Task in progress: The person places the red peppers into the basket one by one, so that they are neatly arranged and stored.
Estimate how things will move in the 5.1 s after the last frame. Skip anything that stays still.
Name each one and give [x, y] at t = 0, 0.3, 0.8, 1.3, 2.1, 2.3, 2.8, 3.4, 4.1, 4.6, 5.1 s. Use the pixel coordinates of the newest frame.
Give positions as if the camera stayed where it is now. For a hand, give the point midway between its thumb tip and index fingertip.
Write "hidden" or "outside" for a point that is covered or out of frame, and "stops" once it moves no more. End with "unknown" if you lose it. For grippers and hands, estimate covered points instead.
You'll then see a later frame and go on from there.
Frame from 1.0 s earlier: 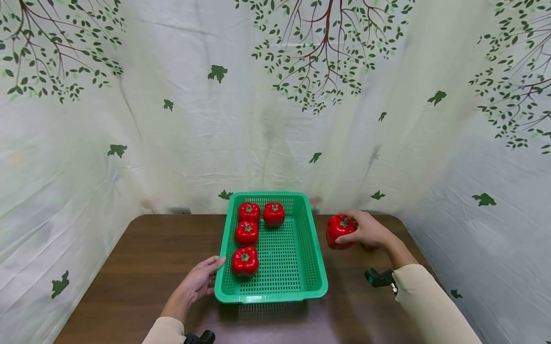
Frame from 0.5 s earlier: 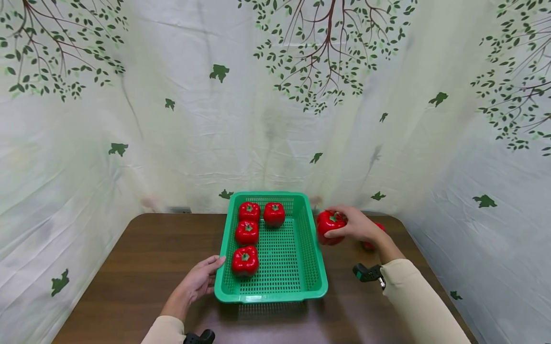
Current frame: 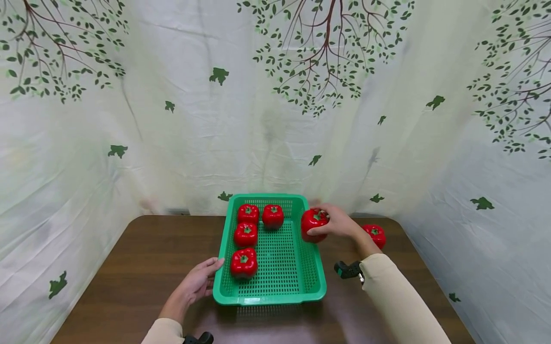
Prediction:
red bell pepper: [314, 225] [308, 223] [296, 222] [288, 225] [276, 231] [273, 233] stops
right hand: [301, 220] [295, 218] [284, 218] [275, 224] [264, 230] [262, 231] [260, 233] [262, 231] [275, 233] [289, 232] [306, 231]

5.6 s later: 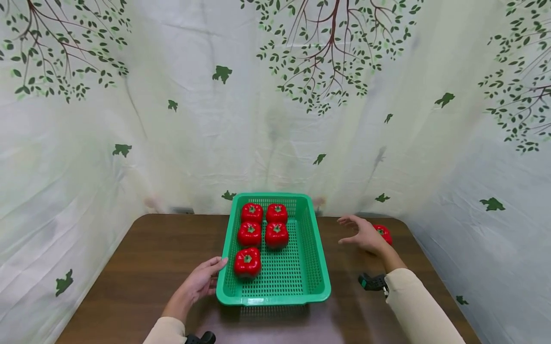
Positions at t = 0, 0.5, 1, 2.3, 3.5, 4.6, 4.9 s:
red bell pepper: [380, 237] [380, 237] [375, 238] [376, 237] [373, 245] [359, 249] [356, 249]
right hand: [330, 230] [347, 229] [359, 231] [370, 238] [363, 243] [348, 247] [345, 247]

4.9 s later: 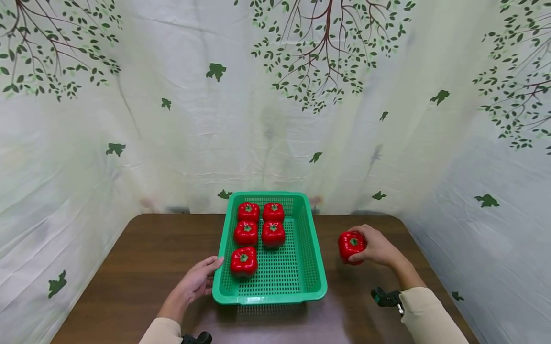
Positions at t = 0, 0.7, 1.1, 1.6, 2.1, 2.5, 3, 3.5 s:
red bell pepper: [351, 247] [345, 242] [332, 240] [315, 240] [298, 245] [289, 249] [278, 253] [274, 256]
right hand: [340, 245] [333, 241] [320, 239] [304, 239] [288, 245] [278, 248] [267, 252] [264, 255]

